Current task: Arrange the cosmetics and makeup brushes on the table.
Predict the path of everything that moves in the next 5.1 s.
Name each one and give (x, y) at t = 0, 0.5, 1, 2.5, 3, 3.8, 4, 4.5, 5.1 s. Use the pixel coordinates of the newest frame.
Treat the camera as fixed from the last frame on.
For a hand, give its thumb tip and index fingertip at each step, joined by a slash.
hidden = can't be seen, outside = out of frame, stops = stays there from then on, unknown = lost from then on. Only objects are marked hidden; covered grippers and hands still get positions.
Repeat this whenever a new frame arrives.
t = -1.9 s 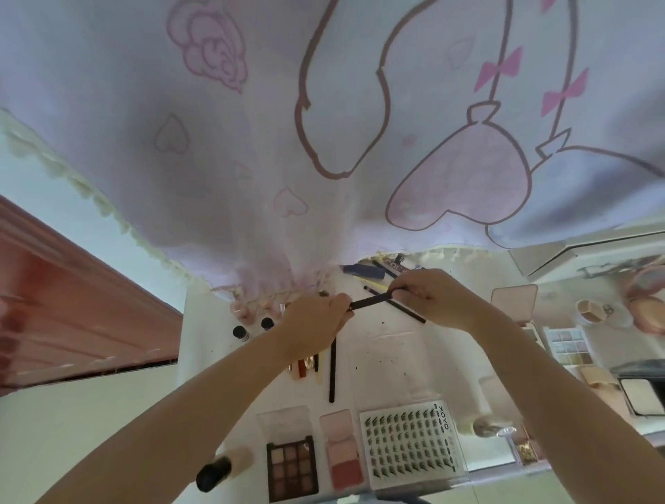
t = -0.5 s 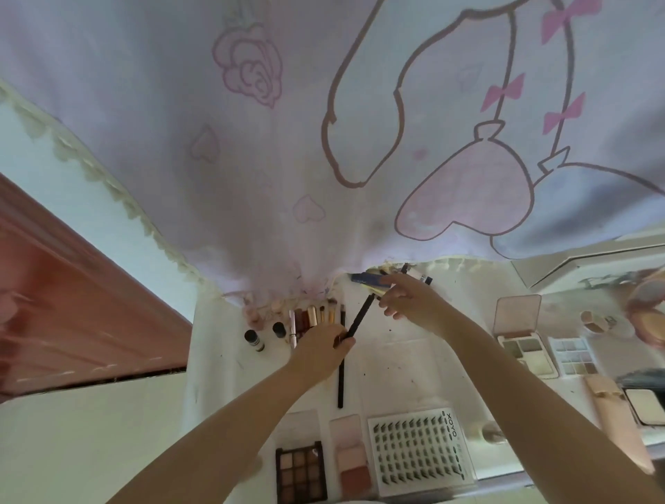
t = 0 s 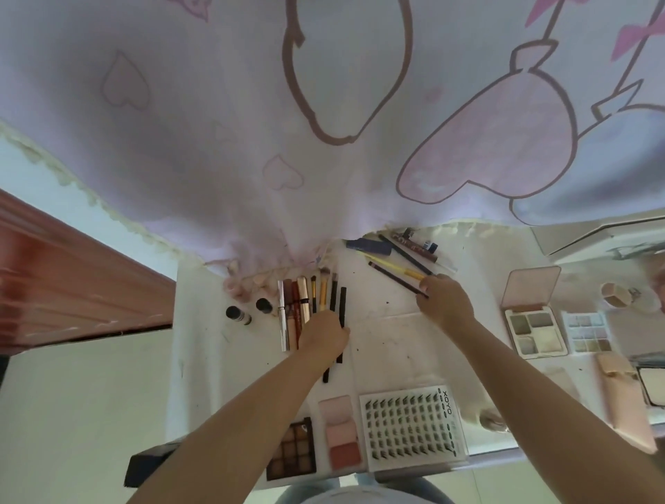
slim black eyeliner pencil: (396, 280) (396, 299) (374, 337) (347, 341) (332, 316) (335, 329) stops
yellow-handled makeup brush: (395, 267) (395, 267) (395, 267) (395, 267) (395, 267) (389, 272) (379, 287) (346, 311) (321, 304)
left hand: (346, 322)/(336, 339) (367, 302)/(359, 274) (364, 334)/(345, 353) (333, 321)/(322, 342) (331, 323)/(332, 329) (336, 325)/(329, 333) (337, 318)/(329, 298) (347, 338)/(341, 352) (325, 334)/(316, 317)
right hand: (421, 289)/(422, 286) (413, 287)/(409, 286) (395, 317)/(389, 326) (380, 303)/(369, 305) (400, 303)/(393, 291) (425, 281)/(424, 282) (411, 278)/(404, 276) (356, 279)/(357, 261) (386, 305)/(377, 304)

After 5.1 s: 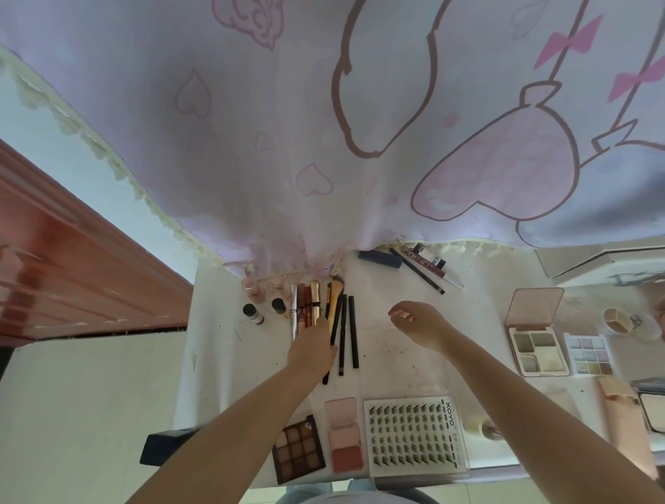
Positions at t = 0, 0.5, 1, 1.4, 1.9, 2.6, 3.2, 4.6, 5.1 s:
yellow-handled makeup brush: (332, 309) (337, 297) (322, 356) stops
navy blue cosmetic tube: (380, 258) (380, 258) (380, 258) (380, 258) (378, 271) (415, 311) (315, 366) hidden (242, 344)
long black makeup brush: (335, 327) (335, 327) (350, 307) (349, 305) (328, 341) stops
left hand: (335, 339)/(326, 322) (331, 331)/(330, 294) (330, 334)/(327, 301) (330, 331)/(331, 322) (335, 310)/(335, 281) (347, 329)/(347, 330) (323, 370)/(322, 364) (243, 336)/(247, 327) (306, 333)/(305, 324)
right hand: (395, 314)/(386, 313) (412, 321)/(404, 320) (412, 322)/(403, 322) (394, 279)/(394, 265) (385, 274)/(386, 272) (416, 315)/(407, 301) (331, 363)/(316, 343) (371, 340)/(376, 309) (434, 298)/(438, 289)

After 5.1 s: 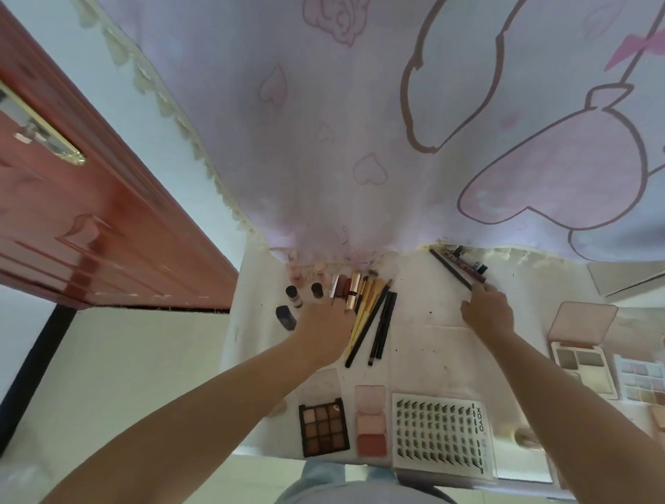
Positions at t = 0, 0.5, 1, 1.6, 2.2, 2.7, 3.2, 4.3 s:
black eyebrow pencil: (453, 270) (435, 291) (460, 330) (456, 317) (470, 292) (446, 319) (388, 332) (411, 329)
brown pencil with clear cap: (468, 268) (468, 268) (468, 268) (468, 268) (468, 268) (468, 268) (468, 268) (467, 282)
left hand: (343, 318)/(343, 310) (391, 330)/(398, 293) (415, 320)/(396, 323) (426, 304)/(401, 297) (411, 281)/(418, 271) (400, 294)/(403, 297) (378, 296)/(393, 309) (402, 296)/(409, 275)
right hand: (472, 301)/(477, 294) (465, 313)/(462, 314) (483, 326)/(468, 332) (483, 315)/(478, 327) (512, 299)/(505, 307) (479, 327)/(471, 334) (378, 356)/(382, 368) (492, 300)/(491, 299)

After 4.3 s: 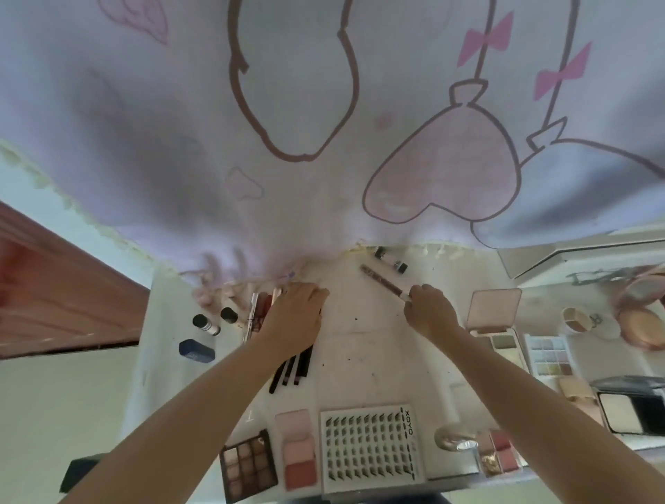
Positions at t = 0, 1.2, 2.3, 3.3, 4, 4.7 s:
brown pencil with clear cap: (387, 284) (548, 198) (419, 304) (311, 330) (321, 331) (321, 331)
small white bottle with black cap: (391, 260) (391, 260) (391, 260) (391, 260) (370, 299) (390, 318)
left hand: (319, 309)/(326, 284) (452, 192)/(442, 196) (357, 276)/(353, 283) (306, 329)/(297, 334) (365, 314)/(345, 280) (367, 332)/(366, 355)
right hand: (412, 298)/(413, 296) (512, 149)/(519, 166) (391, 249)/(403, 270) (418, 281)/(421, 269) (382, 287)/(382, 297) (395, 316)/(383, 311)

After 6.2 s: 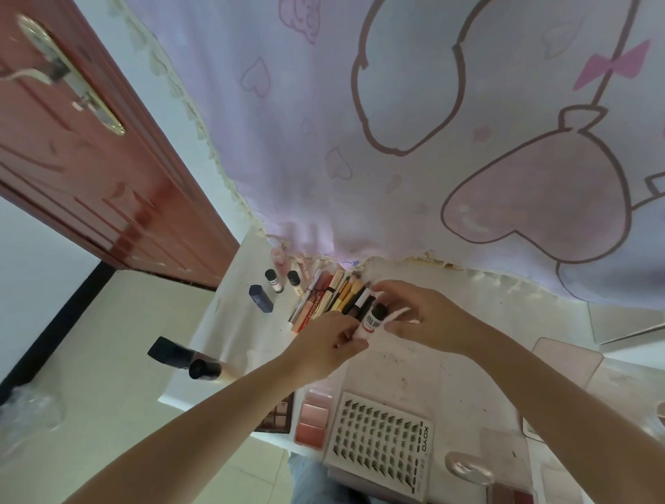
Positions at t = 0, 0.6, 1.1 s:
small white bottle with black cap: (372, 320) (280, 296) (284, 297)
left hand: (367, 335)/(359, 336) (284, 304)/(292, 313) (291, 307)/(294, 314)
right hand: (379, 325)/(360, 290) (420, 327)/(421, 298) (433, 292)/(437, 269)

